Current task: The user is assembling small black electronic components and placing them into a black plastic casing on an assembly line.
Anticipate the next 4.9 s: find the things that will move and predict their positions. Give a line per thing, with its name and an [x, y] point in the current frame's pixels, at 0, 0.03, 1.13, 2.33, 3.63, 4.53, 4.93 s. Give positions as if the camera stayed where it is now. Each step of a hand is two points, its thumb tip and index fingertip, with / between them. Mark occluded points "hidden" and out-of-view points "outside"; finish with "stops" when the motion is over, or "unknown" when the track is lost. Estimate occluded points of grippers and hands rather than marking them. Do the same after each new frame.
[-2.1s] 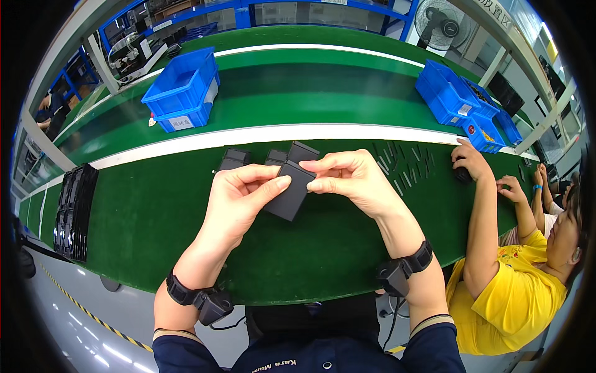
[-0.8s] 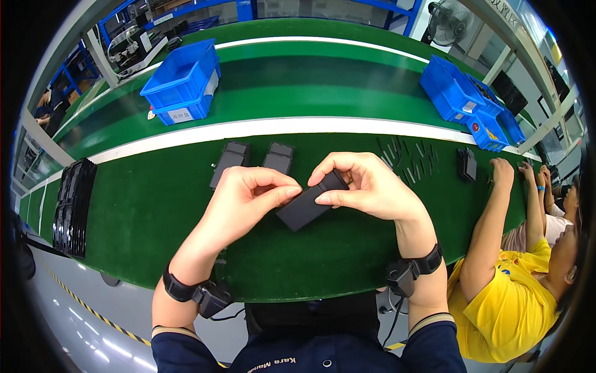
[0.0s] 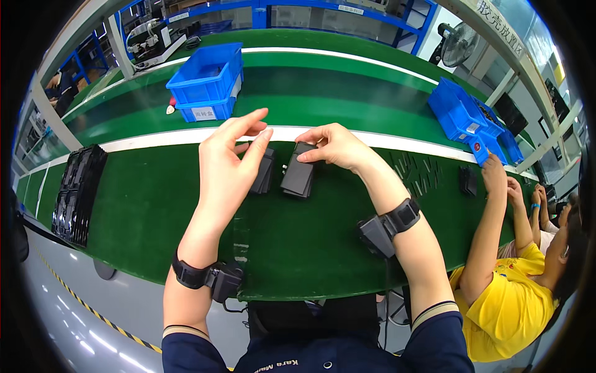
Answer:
flat black rectangular component: hidden hidden hidden hidden [370, 188] [358, 187] [366, 166]
stack of black components: [468, 181] [468, 181] [468, 181] [464, 176] [374, 193] stops
right hand: [304, 156]/[302, 141] [305, 155]/[304, 138] [439, 181]/[443, 175] [455, 185]/[482, 169] [451, 167]/[449, 168] [384, 175]/[381, 171] [372, 163]/[369, 169]

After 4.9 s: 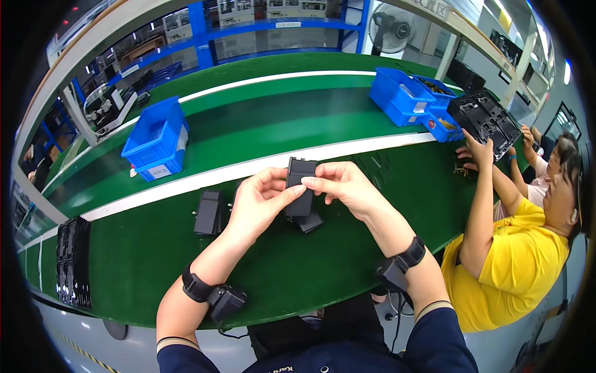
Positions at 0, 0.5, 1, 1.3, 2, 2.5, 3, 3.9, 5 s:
flat black rectangular component: [300, 186] [266, 219] [270, 222] [271, 228] [270, 240] [263, 218] [268, 226] [272, 236] [268, 128]
left hand: [302, 193]/[292, 180] [266, 226]/[264, 209] [271, 230]/[269, 213] [270, 236]/[269, 220] [272, 249]/[273, 233] [264, 240]/[258, 207] [269, 239]/[262, 214] [265, 245]/[263, 205] [239, 111]/[228, 112]
right hand: [306, 182]/[308, 188] [286, 185]/[282, 179] [278, 199]/[277, 199] [276, 202]/[280, 211] [282, 219]/[281, 217] [278, 208]/[276, 194] [272, 224]/[270, 203] [282, 239]/[272, 219] [311, 129]/[321, 129]

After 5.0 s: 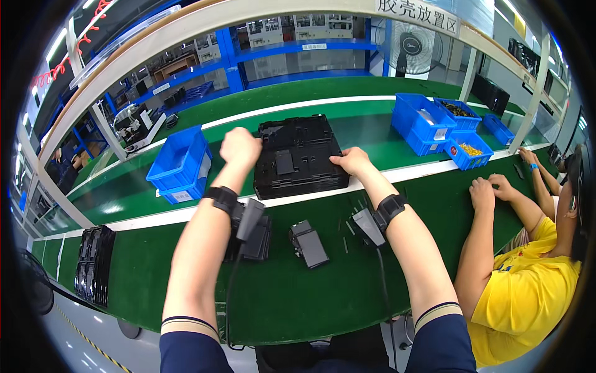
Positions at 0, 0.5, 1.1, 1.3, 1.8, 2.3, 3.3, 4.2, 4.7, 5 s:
flat black rectangular component: [284, 161] [284, 161] [284, 161] [284, 161] [284, 149] [160, 210] [139, 294] stops
black plastic tray: [298, 152] [298, 150] [295, 150] [300, 149] [299, 141] [190, 196] [156, 276] stops
flat black rectangular component: [223, 238] [223, 238] [223, 238] [223, 238] [223, 238] [223, 238] [223, 238] [224, 232] [169, 255] [159, 295]
left hand: [258, 143]/[247, 143] [265, 168]/[260, 176] [262, 154]/[266, 160] [257, 147]/[253, 155] [260, 139]/[253, 136] [138, 220]/[143, 198] [173, 272]/[163, 251] [232, 238]/[215, 224] [179, 263]/[160, 250] [172, 297]/[154, 287]
right hand: [330, 161]/[340, 159] [332, 152]/[340, 148] [336, 153]/[342, 151] [342, 155]/[348, 153] [339, 148]/[350, 145] [236, 214]/[251, 204] [249, 349]/[245, 343] [250, 347]/[245, 348] [255, 343]/[249, 344] [254, 342]/[249, 343]

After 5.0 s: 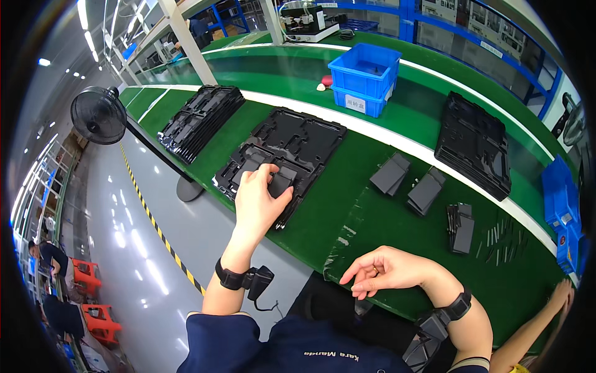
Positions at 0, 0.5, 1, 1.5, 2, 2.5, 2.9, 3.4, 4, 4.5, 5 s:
flat black rectangular component: [389, 173] [389, 173] [394, 168] [381, 141] [280, 126] [280, 131] stops
flat black rectangular component: hidden hidden hidden [393, 175] [393, 175] [393, 175] [397, 169] [392, 153] [317, 139] [314, 143] [314, 143]
left hand: [288, 193]/[275, 172] [273, 206]/[271, 191] [393, 182]/[383, 159] [382, 155]/[374, 127] [283, 128]/[275, 117] [257, 129]/[263, 118] [399, 184]/[385, 158] [393, 162]/[380, 147] [315, 142]/[306, 121] [281, 173]/[282, 154] [270, 190]/[269, 171]

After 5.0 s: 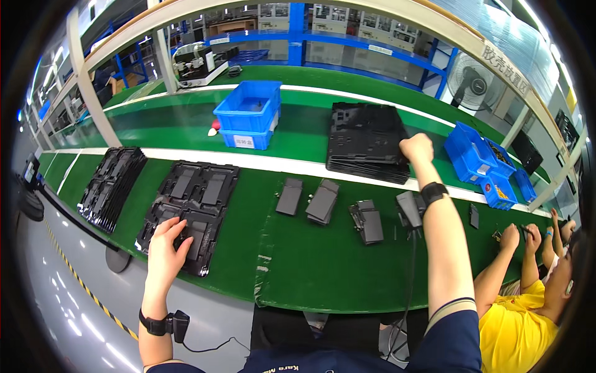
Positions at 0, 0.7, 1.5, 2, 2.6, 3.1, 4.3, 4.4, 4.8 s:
black plastic tray: [367, 134] [181, 188] [191, 213] stops
flat black rectangular component: [290, 196] [290, 196] [290, 196] [298, 190] [297, 185] [212, 185] [179, 182] [178, 186] [185, 180]
flat black rectangular component: hidden hidden hidden hidden [298, 188] [212, 190] [215, 184] stops
left hand: [188, 241]/[183, 222] [141, 197]/[140, 182] [159, 213]/[149, 200] [300, 205]/[290, 175] [301, 201]/[283, 175] [224, 180]/[207, 166] [187, 174]/[176, 153] [189, 179]/[177, 158] [167, 185]/[175, 173]
right hand: [405, 143]/[413, 143] [227, 228]/[238, 198] [222, 278]/[218, 247] [252, 314]/[244, 307] [255, 311]/[245, 304] [253, 307]/[244, 303] [256, 305]/[245, 301] [256, 305]/[245, 301] [237, 196]/[234, 179]

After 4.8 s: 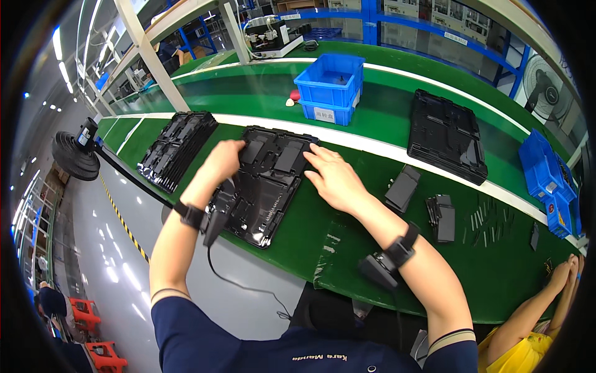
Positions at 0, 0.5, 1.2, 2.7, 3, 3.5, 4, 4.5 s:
flat black rectangular component: [403, 187] [403, 187] [403, 187] [224, 186] [223, 195] stops
flat black rectangular component: hidden hidden hidden [399, 193] [399, 192] [395, 190] [261, 206] [254, 209]
left hand: [233, 154]/[243, 143] [234, 168]/[246, 151] [345, 166]/[350, 143] [231, 193]/[223, 174] [214, 196]/[210, 183] [210, 211]/[207, 197] [212, 235]/[210, 223] [255, 242]/[258, 224]
right hand: [308, 172]/[307, 154] [290, 175]/[293, 157] [442, 170]/[437, 161] [401, 191]/[416, 176] [403, 194]/[419, 174] [401, 186]/[411, 166] [264, 208]/[274, 189] [309, 163]/[310, 148]

